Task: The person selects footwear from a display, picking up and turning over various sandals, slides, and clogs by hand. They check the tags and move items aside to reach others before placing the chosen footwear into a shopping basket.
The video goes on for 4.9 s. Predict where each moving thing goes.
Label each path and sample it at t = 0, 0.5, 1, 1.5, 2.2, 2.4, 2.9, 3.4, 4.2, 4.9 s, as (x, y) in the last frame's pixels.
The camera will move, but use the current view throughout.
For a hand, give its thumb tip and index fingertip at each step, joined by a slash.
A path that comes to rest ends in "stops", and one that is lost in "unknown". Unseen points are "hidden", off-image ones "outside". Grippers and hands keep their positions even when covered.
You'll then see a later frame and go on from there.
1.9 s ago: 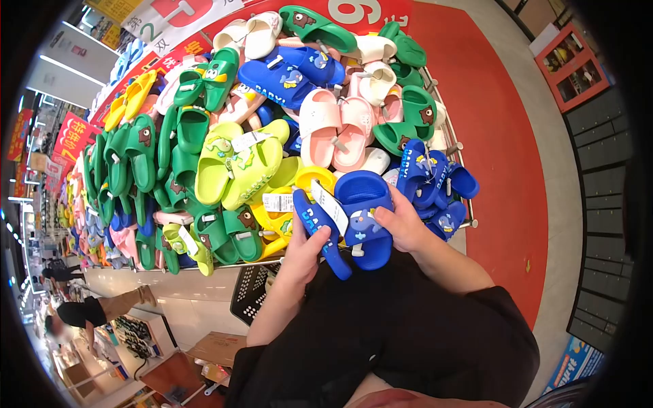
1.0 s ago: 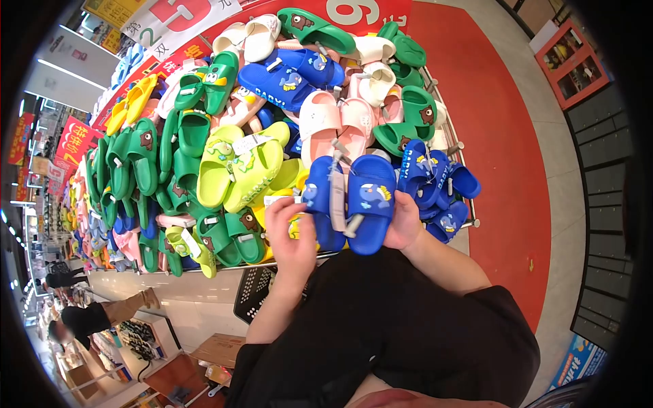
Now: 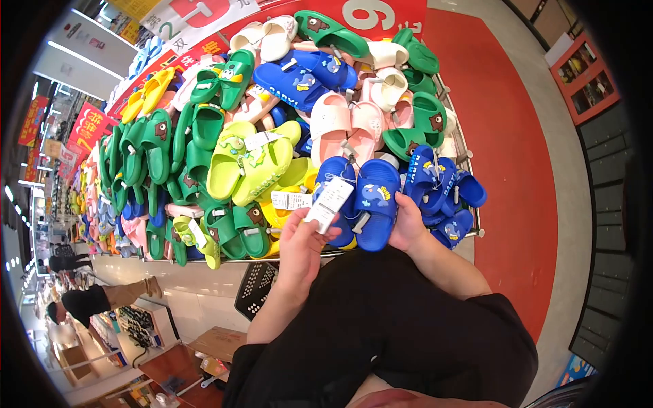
pair of blue cartoon slides: (356, 203) (364, 204) (332, 267) (286, 316) (267, 284) stops
black shopping basket with orange handle: (256, 290) (256, 290) (256, 290) (256, 290) (256, 290) (256, 290) (256, 319) (249, 324) (203, 322) (204, 301)
left hand: (310, 219)/(311, 207) (340, 216)/(345, 208) (332, 303)/(326, 279) (286, 315)/(283, 313) (284, 297)/(278, 296) (298, 307)/(294, 305) (323, 344)/(313, 337) (297, 324)/(290, 321) (235, 324)/(230, 320) (228, 334)/(223, 330)
right hand: (398, 192)/(369, 189) (399, 217)/(374, 196) (372, 298)/(342, 252) (341, 308)/(329, 296) (336, 295)/(331, 283) (334, 293)/(327, 281) (333, 284)/(323, 274) (349, 284)/(339, 277) (300, 307)/(295, 298) (257, 272)/(251, 263)

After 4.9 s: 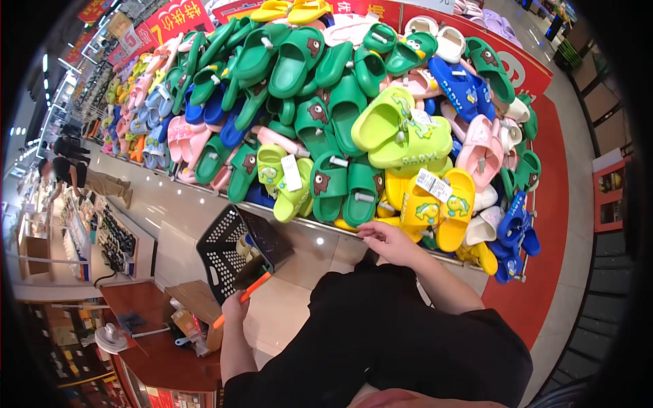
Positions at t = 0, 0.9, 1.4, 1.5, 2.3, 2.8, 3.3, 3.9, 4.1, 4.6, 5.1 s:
pair of yellow slides with blue accents: (291, 10) (291, 10) (292, 6) (284, 1) (409, 155) (370, 168) (333, 164) (359, 159) (326, 167) (258, 177) (243, 212)
black shopping basket with orange handle: (243, 252) (225, 243) stops
left hand: (250, 299)/(245, 293) (281, 31)/(277, 22) (300, 20)/(295, 19) (292, 3)/(289, 3) (339, 195)/(343, 172) (322, 157)/(327, 144) (284, 148)/(290, 136) (305, 157)/(309, 144) (314, 195)/(314, 173) (255, 174)/(265, 156) (237, 228)/(228, 215)
right hand: (370, 241)/(361, 229) (367, 218)/(366, 207) unknown

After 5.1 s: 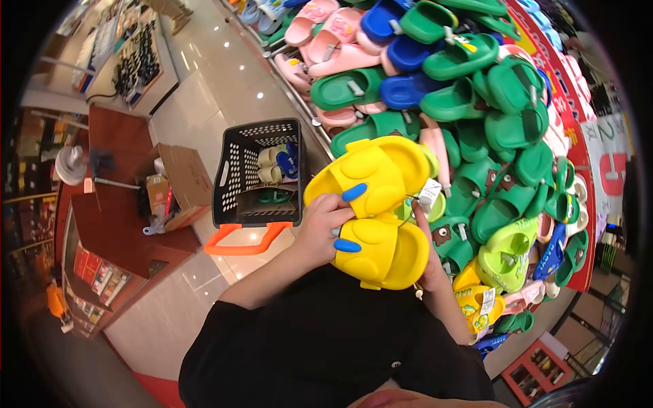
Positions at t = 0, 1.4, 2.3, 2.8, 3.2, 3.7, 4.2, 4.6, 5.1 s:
pair of yellow slides with blue accents: (369, 212) (284, 152) stops
pair of green slides with cartoon eyes and yellow horns: (537, 41) (537, 41) outside (516, 211) (503, 235) (488, 255) (486, 247) (461, 218) (477, 251)
left hand: (363, 239)/(363, 215) (292, 125)/(292, 123) outside (457, 189)/(482, 184) (463, 196)/(475, 196) (466, 210)/(475, 215) (445, 242)/(453, 190) (425, 182)/(448, 186) (471, 227)/(472, 196)
right hand: (423, 250)/(408, 204) (390, 226)/(389, 207) (431, 253)/(434, 233) (518, 272)/(522, 223) (520, 275)/(520, 238) (506, 286)/(499, 251) (493, 276)/(484, 238) (417, 291)/(431, 249) (466, 325)/(480, 266)

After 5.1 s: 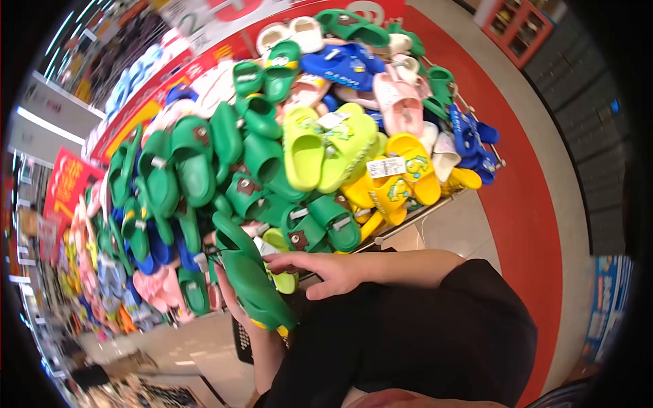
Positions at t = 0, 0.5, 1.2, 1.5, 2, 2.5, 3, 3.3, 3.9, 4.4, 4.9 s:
pair of green slides with cartoon eyes and yellow horns: (252, 275) (329, 211) (257, 332) (275, 362) (255, 346) (258, 339) stops
pair of pink cartoon slides: (167, 121) (167, 121) (167, 121) (167, 121) (167, 121) (167, 121) (167, 121) (167, 121) (162, 101) (119, 87) (296, 209)
left hand: (235, 279)/(231, 252) (339, 241)/(326, 220) (274, 334)/(249, 338) (273, 363)/(263, 361) (258, 354)/(254, 353) (280, 313)/(280, 313) (235, 283)/(236, 283) (125, 191)/(126, 186) (129, 106)/(141, 103) (67, 161)/(59, 111) (251, 281)/(231, 233)
right hand: (310, 302)/(272, 264) (369, 226)/(362, 189) (299, 304)/(279, 291) (286, 315)/(274, 311) (277, 306)/(268, 300) (290, 286)/(284, 281) (294, 273)/(288, 270) (299, 268)/(293, 264) (327, 256)/(320, 250) (304, 242)/(292, 213) (327, 193)/(313, 178)

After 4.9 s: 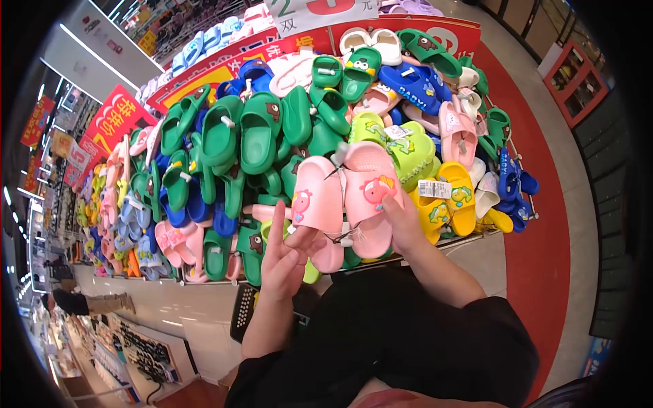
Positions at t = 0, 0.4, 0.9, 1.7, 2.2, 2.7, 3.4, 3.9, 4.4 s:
pair of pink cartoon slides: (345, 204) (344, 225) (341, 228) (348, 209) (296, 235) (302, 245) (302, 241) (305, 238) (331, 236)
left hand: (296, 253)/(285, 205) (291, 238)/(308, 221) (309, 231)/(296, 221) (326, 237)/(295, 212) (294, 229)/(301, 201) (260, 253)/(280, 216) (271, 233)/(290, 213) (283, 226)/(291, 210) (333, 232)/(300, 204)
right hand: (386, 193)/(375, 178) (385, 201)/(364, 191) (384, 204)/(374, 198) (367, 218)/(365, 185) (321, 283)/(297, 249) (348, 228)/(351, 183) (374, 221)/(359, 219) (368, 225)/(371, 211) (379, 220)/(378, 205)

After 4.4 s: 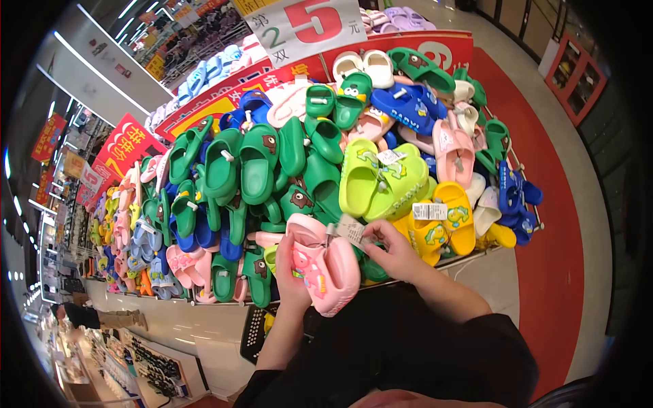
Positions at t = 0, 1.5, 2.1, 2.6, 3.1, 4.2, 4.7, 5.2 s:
pair of pink cartoon slides: (321, 263) (325, 314) (283, 343) (235, 330) stops
black shopping basket with orange handle: (260, 335) (260, 335) (260, 335) (260, 335) (236, 372) (210, 382) (201, 383) (183, 372)
left hand: (323, 260)/(293, 234) (305, 342)/(292, 331) (268, 346)/(263, 343) (293, 361)/(290, 358) (309, 370)/(301, 369) (265, 366)/(258, 363) (242, 365)/(237, 364) (231, 366)/(227, 364)
right hand: (368, 247)/(367, 233) (321, 325)/(316, 316) (326, 343)/(323, 334) (317, 346)/(315, 338) (310, 354)/(306, 348) (270, 362)/(263, 355) (246, 362)/(241, 355) (240, 365)/(230, 356)

